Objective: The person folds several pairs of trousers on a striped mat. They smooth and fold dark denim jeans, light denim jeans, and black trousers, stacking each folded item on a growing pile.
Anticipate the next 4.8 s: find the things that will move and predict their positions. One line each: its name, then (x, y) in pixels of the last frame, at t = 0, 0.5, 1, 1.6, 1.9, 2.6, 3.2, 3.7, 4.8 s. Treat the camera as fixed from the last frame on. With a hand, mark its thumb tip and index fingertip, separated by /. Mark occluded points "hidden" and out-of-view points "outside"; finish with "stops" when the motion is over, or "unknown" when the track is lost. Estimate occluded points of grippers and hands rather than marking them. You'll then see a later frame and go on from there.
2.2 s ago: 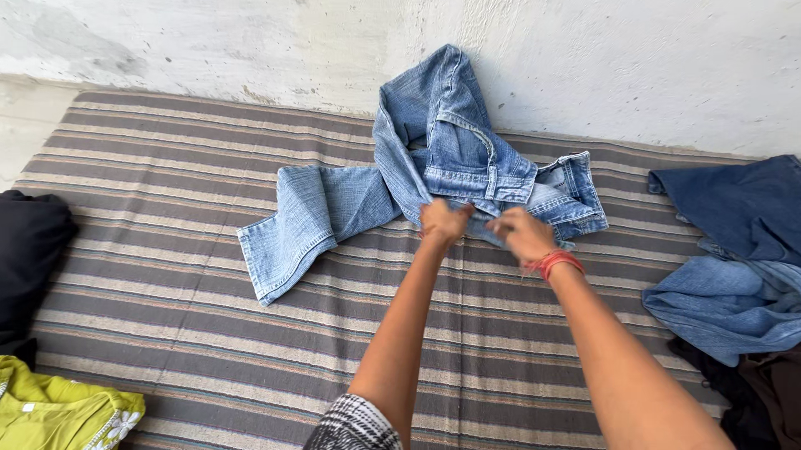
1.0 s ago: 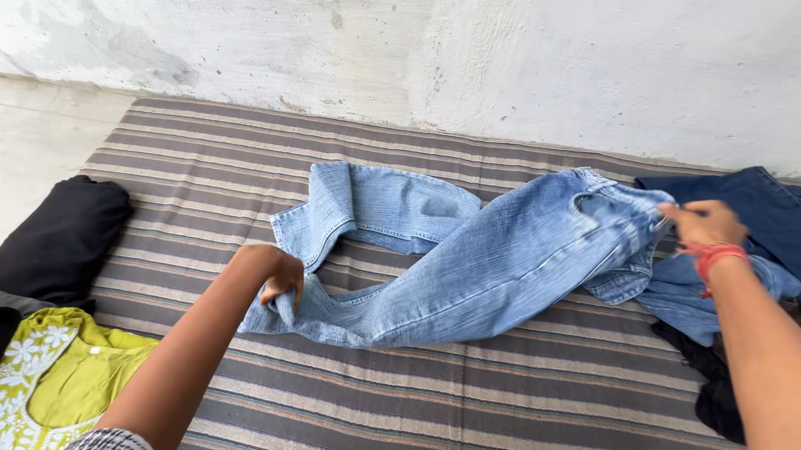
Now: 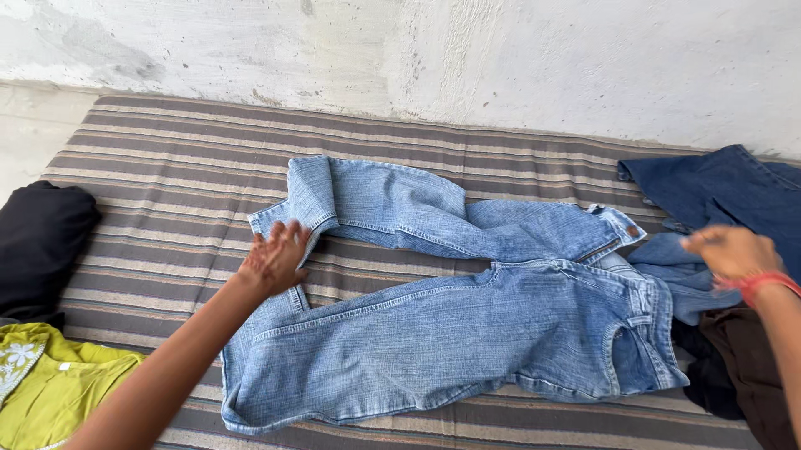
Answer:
light blue denim jeans: (463, 300) (471, 307) (455, 316) (482, 300) (492, 300) (479, 290) (444, 275) (424, 284) (443, 251)
left hand: (304, 276)/(305, 229) (284, 234)/(311, 222) (224, 231)/(257, 206) (171, 184)/(161, 176) (223, 210)/(211, 160) (270, 322)/(263, 296) (65, 246)/(49, 252) (80, 236)/(70, 248) (233, 313)/(274, 276)
right hand: (680, 244)/(693, 251) (617, 261)/(603, 243) (614, 241)/(585, 200) (629, 202)/(622, 181) (628, 182)/(627, 144) (565, 284)/(569, 283) (607, 319)/(611, 312) (460, 265)/(451, 251) (562, 369)/(527, 325)

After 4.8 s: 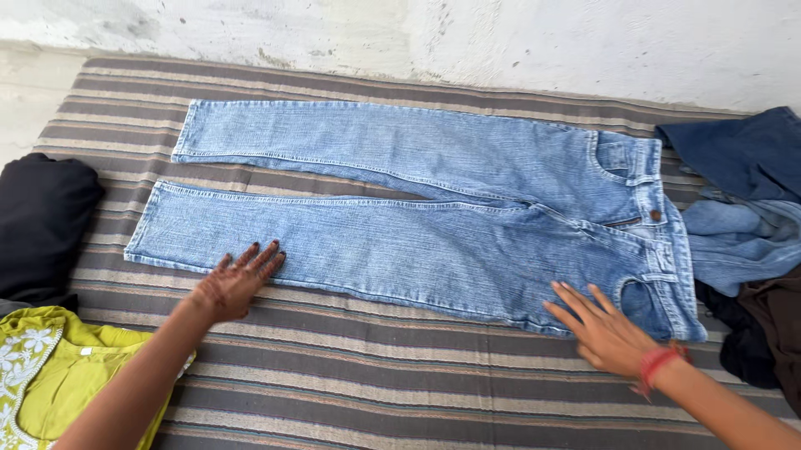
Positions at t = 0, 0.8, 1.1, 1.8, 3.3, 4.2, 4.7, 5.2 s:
light blue denim jeans: (457, 225) (446, 245) (463, 270) (464, 273) (449, 279) (447, 272) (430, 266) (433, 228)
left hand: (244, 293)/(283, 255) (224, 290)/(246, 279) (220, 319)/(242, 309) (326, 197)/(337, 178) (208, 182)/(205, 158) (246, 359)/(281, 272) (204, 300)/(219, 294) (126, 196)/(149, 185)
right hand: (580, 341)/(545, 298) (660, 347)/(648, 322) (680, 381)/(682, 380) (514, 266)/(514, 256) (524, 256)/(512, 241) (597, 415)/(569, 358) (681, 387)/(658, 350) (709, 254)/(706, 249)

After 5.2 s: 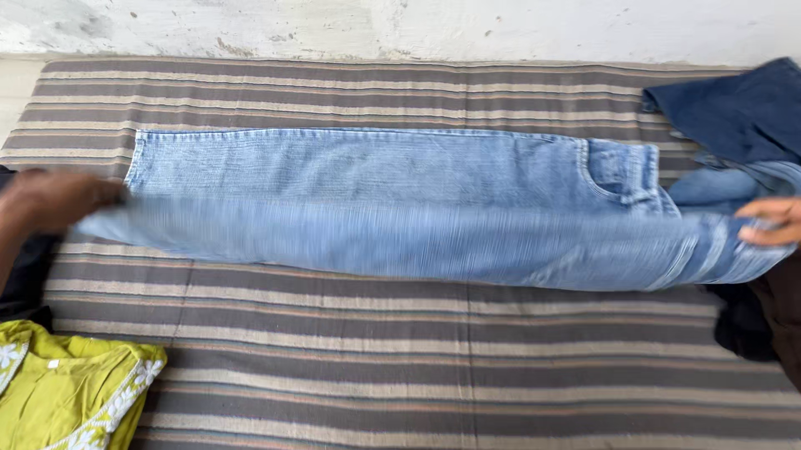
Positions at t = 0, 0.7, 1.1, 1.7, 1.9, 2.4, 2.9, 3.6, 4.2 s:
light blue denim jeans: (425, 219) (429, 195) (445, 197) (465, 227) (448, 235) (452, 238) (447, 232) (448, 230) (454, 234)
left hand: (103, 204)/(128, 191) (214, 188)/(190, 205) (225, 186)/(214, 192) (284, 378)/(298, 383) (233, 325)/(221, 315) (216, 306)/(173, 318) (201, 332)/(173, 333) (149, 278)/(140, 297) (198, 236)/(172, 217)
right hand: (724, 234)/(721, 228) (647, 244)/(658, 273) (656, 226)/(645, 232) (636, 236)/(646, 218) (622, 246)/(625, 224) (481, 284)/(467, 261) (472, 291)/(465, 273) (409, 313)/(394, 279) (367, 226)/(348, 233)

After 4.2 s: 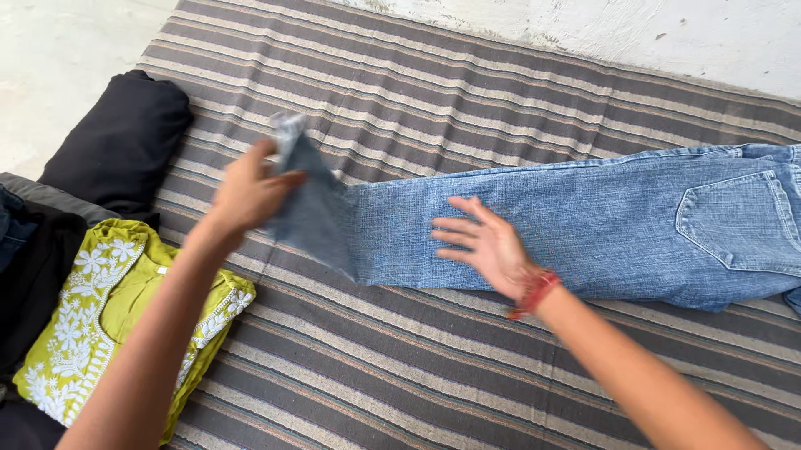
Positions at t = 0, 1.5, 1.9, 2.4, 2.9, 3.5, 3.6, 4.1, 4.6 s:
light blue denim jeans: (551, 228) (489, 223) (480, 231) (472, 230) (477, 225) (505, 227) (532, 232) (535, 229) (468, 229)
left hand: (303, 174)/(280, 149) (267, 220)/(231, 213) (453, 182)/(449, 147) (487, 158)/(478, 136) (480, 144)/(467, 120) (516, 263)/(518, 222) (535, 275)/(536, 238) (663, 285)/(635, 240) (517, 199)/(554, 202)
right hand: (473, 199)/(444, 202) (546, 213)/(535, 206) (700, 152)/(711, 143) (697, 127)/(714, 135) (731, 164)/(735, 168) (743, 216)/(763, 220) (778, 221)/(781, 234) (787, 220)/(774, 201) (574, 214)/(580, 188)

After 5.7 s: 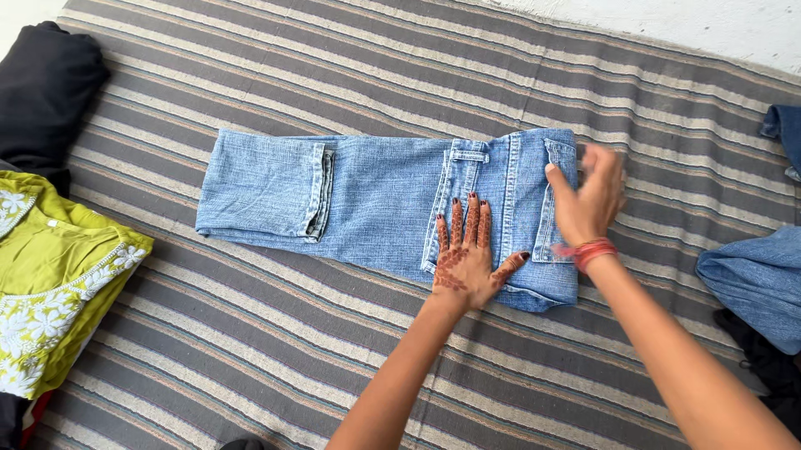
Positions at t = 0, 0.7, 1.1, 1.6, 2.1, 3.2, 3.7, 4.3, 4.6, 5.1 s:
light blue denim jeans: (400, 206) (408, 215) (413, 221) (463, 217) (470, 214) (535, 201) (540, 213) (534, 220) (536, 218) (524, 212)
left hand: (527, 252)/(482, 200) (357, 229)/(320, 197) (257, 213)/(203, 205) (460, 253)/(435, 193) (417, 265)/(419, 220) (610, 262)/(576, 180) (595, 269)/(582, 196) (590, 272)/(583, 206) (579, 246)/(564, 189) (557, 233)/(527, 137)
right hand: (554, 171)/(588, 153) (530, 202)/(582, 188) (407, 230)/(404, 203) (443, 126)/(409, 147) (435, 205)/(456, 196) (566, 167)/(542, 173) (576, 176)/(596, 186) (568, 130)/(589, 153) (581, 131)/(579, 184) (560, 197)/(590, 217)

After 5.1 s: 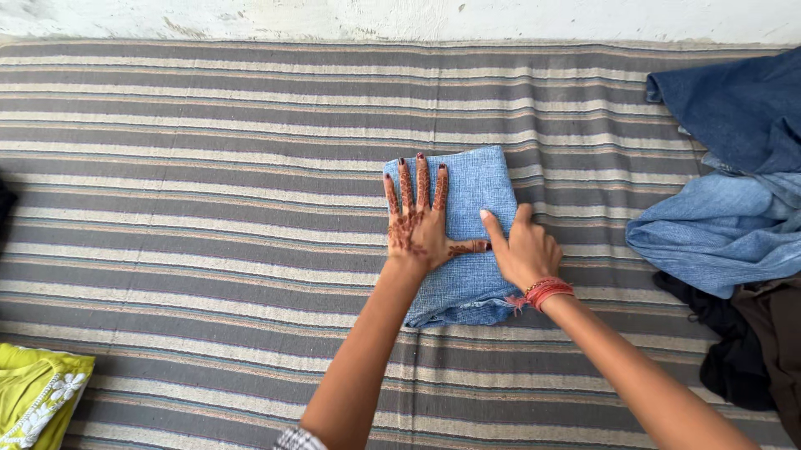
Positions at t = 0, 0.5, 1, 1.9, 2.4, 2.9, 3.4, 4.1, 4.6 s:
light blue denim jeans: (456, 235) (453, 232) (395, 235) (389, 308) (390, 313) (407, 309) (404, 348) outside outside
left hand: (489, 250)/(438, 164) (468, 204)/(429, 150) (265, 147)/(323, 190) (393, 313)/(378, 256) (383, 308)/(371, 258) (357, 316)/(325, 313) (330, 412)/(335, 364) outside outside
right hand: (485, 212)/(520, 223) (472, 239)/(499, 205) (415, 278)/(376, 270) (407, 313)/(419, 256) (419, 315)/(429, 262) (456, 304)/(480, 295) (454, 326)/(470, 333) (16, 333)/(61, 304) outside

